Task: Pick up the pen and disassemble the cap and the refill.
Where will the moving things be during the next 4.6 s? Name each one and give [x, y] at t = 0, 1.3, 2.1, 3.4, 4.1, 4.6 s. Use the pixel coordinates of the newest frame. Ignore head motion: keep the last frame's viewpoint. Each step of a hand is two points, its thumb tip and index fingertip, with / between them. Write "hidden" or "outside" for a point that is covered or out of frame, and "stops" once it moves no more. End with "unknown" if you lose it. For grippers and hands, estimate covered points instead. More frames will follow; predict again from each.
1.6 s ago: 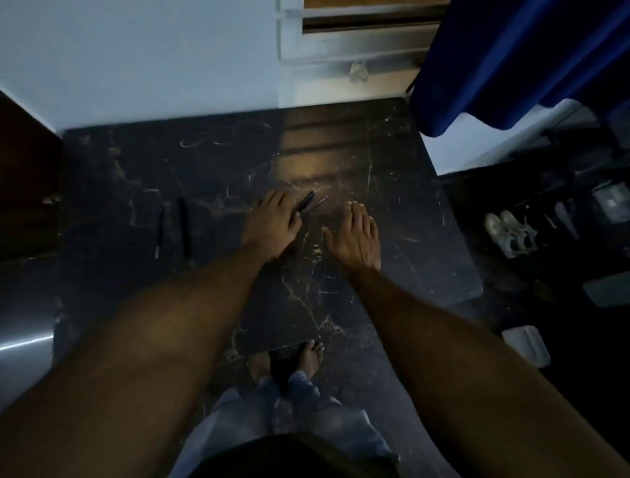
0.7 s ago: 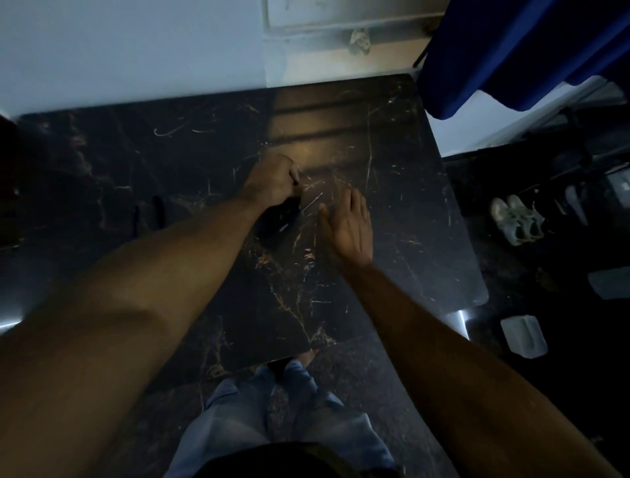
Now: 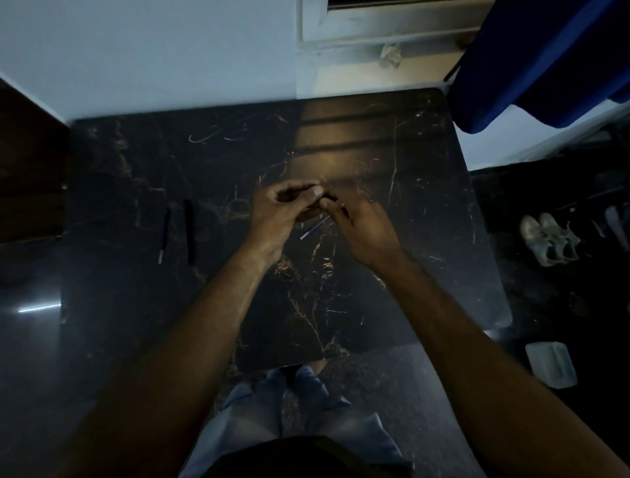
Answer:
black pen barrel: [337, 202] [346, 230] [333, 208] [325, 215] stops
black pen cap: [309, 191] [282, 226] stops
blue-tipped pen grip section: hidden [325, 195] [296, 189] [299, 200] [299, 195] [302, 195]
left hand: [319, 196]/[318, 189] [290, 176]/[302, 179] [315, 171]/[302, 200] [301, 196]/[302, 204] [299, 199]/[305, 193] [305, 192]/[303, 198]
right hand: [324, 200]/[323, 197] [335, 210]/[323, 225] [321, 208]/[319, 203] [316, 211]/[313, 209] [321, 211]/[317, 210] [322, 214]/[319, 204]

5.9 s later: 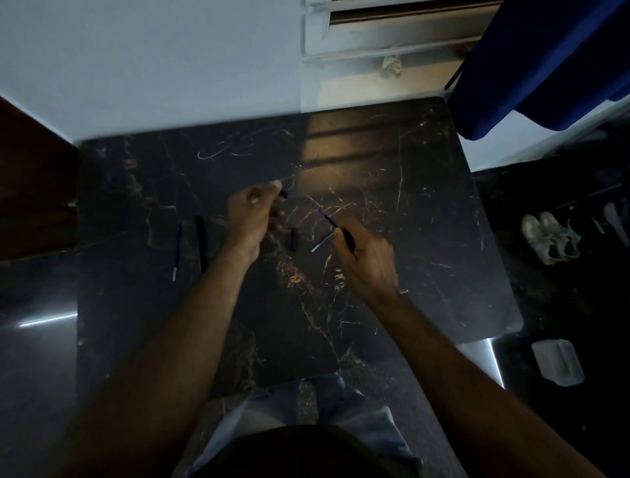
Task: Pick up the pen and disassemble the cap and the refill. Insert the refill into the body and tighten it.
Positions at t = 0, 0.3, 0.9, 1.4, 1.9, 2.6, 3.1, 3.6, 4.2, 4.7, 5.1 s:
black pen barrel: [346, 238] [356, 244] [360, 247] [359, 227] [367, 246] [327, 225] [313, 218] [382, 229] [364, 231] [395, 202] [388, 204]
blue-tipped pen grip section: [281, 192] [280, 214] [286, 216] hidden hidden [286, 222] stops
blue ink refill: [324, 214] [338, 223] [342, 225] [343, 202] [343, 230] [318, 238] [301, 235] stops
blue ink refill: [328, 237] [328, 237] [328, 237] [328, 237] [328, 237] [328, 237] [328, 237] [328, 237] [341, 223] [308, 150] [322, 159]
left hand: [276, 185]/[279, 195] [288, 213]/[282, 220] [295, 217]/[285, 217] [333, 207]/[337, 210] [340, 223]/[338, 227] [280, 210]/[282, 212] [253, 225]/[254, 227] [347, 233]/[336, 226] [342, 230]/[334, 236] [298, 151]/[305, 157] [316, 162]/[319, 166]
right hand: [342, 230]/[339, 234] [348, 235]/[346, 240] [353, 237]/[349, 242] [348, 219]/[343, 221] [347, 239]/[347, 242] [313, 226]/[320, 240] [300, 221]/[310, 229] [368, 223]/[370, 242] [371, 230]/[354, 237] [388, 200]/[379, 179] [378, 201]/[371, 178]

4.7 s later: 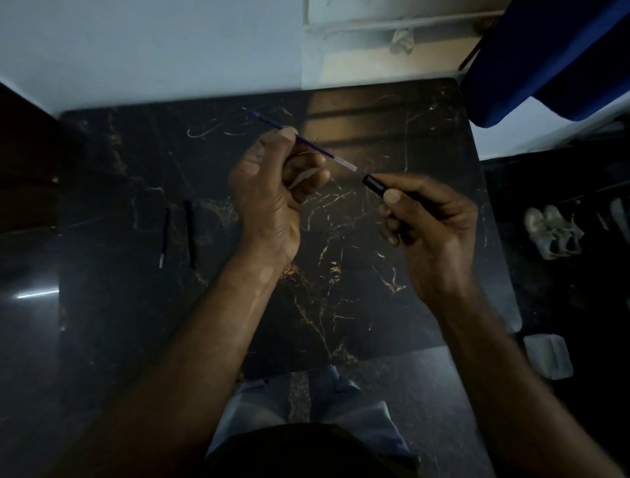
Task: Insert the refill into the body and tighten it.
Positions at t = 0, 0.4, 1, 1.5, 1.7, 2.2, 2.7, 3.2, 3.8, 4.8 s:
black pen barrel: [399, 199] [391, 202] [386, 173] [379, 177] [384, 200] [403, 205] [429, 163] [428, 159] [427, 159] [362, 171]
blue-tipped pen grip section: [281, 209] [281, 209] [281, 209] [281, 209] [283, 202] [294, 168] [313, 148] [281, 108] [279, 120] [272, 158]
blue ink refill: [300, 139] [319, 155] [341, 157] [342, 156] [340, 191] [371, 193] [346, 146] [323, 136] [289, 128] hidden
left hand: [292, 137]/[300, 144] [312, 150]/[316, 155] [315, 146]/[341, 143] [262, 173]/[269, 172] [283, 206]/[274, 206] [294, 172]/[294, 176] [299, 161]/[316, 133] [266, 115]/[260, 95] [264, 125]/[253, 107] [288, 165]/[276, 139]
right hand: [391, 196]/[383, 172] [380, 198]/[374, 171] [371, 174]/[377, 172] [369, 175]/[371, 173] [375, 200]/[376, 196] [396, 208]/[395, 198] [423, 165]/[427, 164] [428, 150]/[432, 171] [409, 145]/[413, 161] [349, 158]/[344, 170]

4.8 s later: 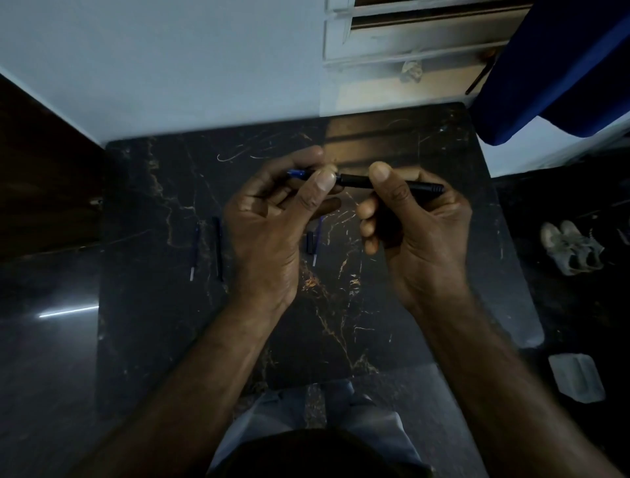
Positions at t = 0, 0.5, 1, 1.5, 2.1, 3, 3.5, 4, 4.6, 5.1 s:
black pen barrel: [390, 184] [384, 199] [386, 212] [384, 210] [392, 196] [370, 191] [380, 185] [401, 204] [422, 225] [451, 195]
black pen cap: [309, 242] [309, 242] [309, 242] [309, 242] [309, 242] [309, 242] [309, 242] [309, 242] [303, 232] [337, 147]
blue-tipped pen grip section: [310, 175] [314, 187] [319, 191] [316, 190] [321, 184] [298, 175] [305, 178] [347, 185] [367, 206] [383, 168]
left hand: [325, 181]/[316, 159] [327, 194]/[318, 169] [332, 197]/[323, 172] [327, 200]/[319, 172] [333, 190]/[326, 163] [309, 183]/[304, 159] [318, 182]/[314, 159] [307, 214]/[306, 213] [310, 235]/[305, 228] [316, 146]/[323, 130]
right hand: [379, 173]/[374, 184] [389, 173]/[372, 224] [399, 189]/[377, 217] [393, 193]/[373, 210] [379, 200]/[380, 195] [359, 198]/[358, 179] [371, 175]/[370, 186] [391, 194]/[392, 208] [414, 217]/[415, 234] [443, 186]/[442, 194]

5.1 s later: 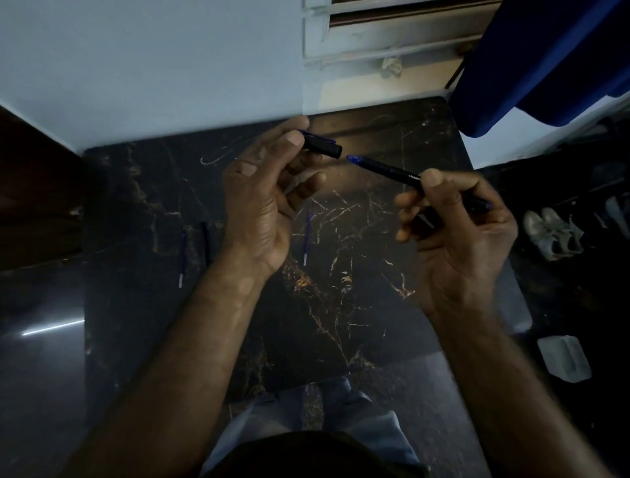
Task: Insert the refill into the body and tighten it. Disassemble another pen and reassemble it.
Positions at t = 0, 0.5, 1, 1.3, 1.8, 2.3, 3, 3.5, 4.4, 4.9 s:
black pen barrel: [435, 187] [412, 195] [346, 247] [330, 246] [321, 243] stops
black pen cap: [320, 145] [339, 158] [323, 221] [324, 216] [310, 219] [299, 214] [299, 214] [299, 214] [299, 214] hidden
black pen barrel: [207, 252] [207, 252] [207, 252] [207, 252] [207, 252] [202, 262] [205, 210] [237, 256] [234, 256] [222, 219]
black pen cap: [204, 231] [204, 231] [204, 231] [204, 231] [204, 231] [200, 232] [185, 190] [204, 232] hidden hidden
blue-tipped pen grip section: hidden hidden hidden hidden hidden hidden hidden [219, 227] [198, 208] [175, 189]
left hand: [299, 145]/[305, 128] [326, 163]/[321, 148] [312, 217]/[312, 206] [276, 236]/[277, 225] [182, 266]/[190, 261] [140, 235]/[148, 231] [175, 192]/[189, 202] [211, 236]/[194, 246] [188, 221]/[215, 216] [170, 194]/[177, 193]
right hand: [427, 179]/[426, 187] [399, 191]/[401, 189] [346, 250]/[346, 250] [327, 241]/[328, 245] [316, 233]/[325, 242] [189, 244]/[208, 239] [189, 204]/[196, 206] [231, 235]/[214, 250] [219, 230]/[205, 244] [202, 212]/[196, 223]

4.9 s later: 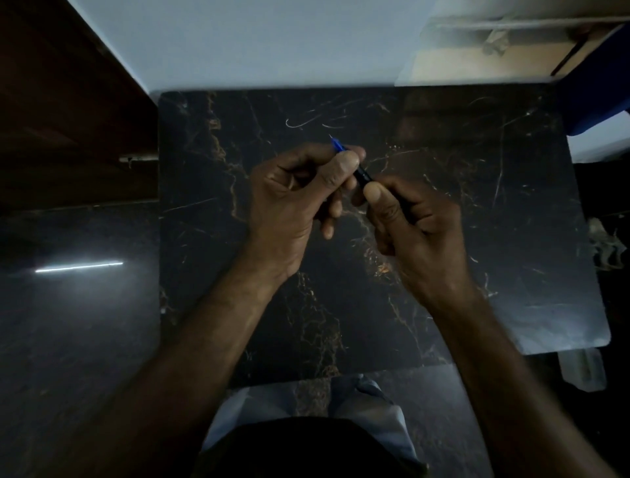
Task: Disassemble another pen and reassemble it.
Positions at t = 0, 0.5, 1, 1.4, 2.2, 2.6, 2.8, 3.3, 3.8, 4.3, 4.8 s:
black pen barrel: [392, 199] [420, 178] [445, 153] [438, 168] [430, 177] [430, 181] [427, 183] [473, 186] [485, 200] [484, 202] [481, 207]
blue-tipped pen grip section: [346, 158] [337, 153] [356, 143] [349, 155] [350, 159] [337, 151] [343, 154] [280, 208] [284, 234] stops
left hand: [340, 164]/[350, 164] [350, 128]/[336, 164] [360, 148]/[365, 137] [349, 146]/[351, 150] [350, 158]/[354, 156] [337, 145]/[336, 153] [346, 158]/[343, 152] [297, 208]/[294, 205] [294, 238]/[282, 235] [298, 237]/[285, 231] [297, 239]/[281, 228]
right hand: [374, 190]/[357, 200] [405, 167]/[405, 154] [429, 150]/[425, 148] [414, 166]/[411, 158] [412, 174]/[403, 166] [412, 163]/[401, 169] [385, 166]/[382, 166] [422, 167]/[423, 169] [435, 182]/[434, 184] [435, 185]/[432, 189] [433, 189]/[431, 194]

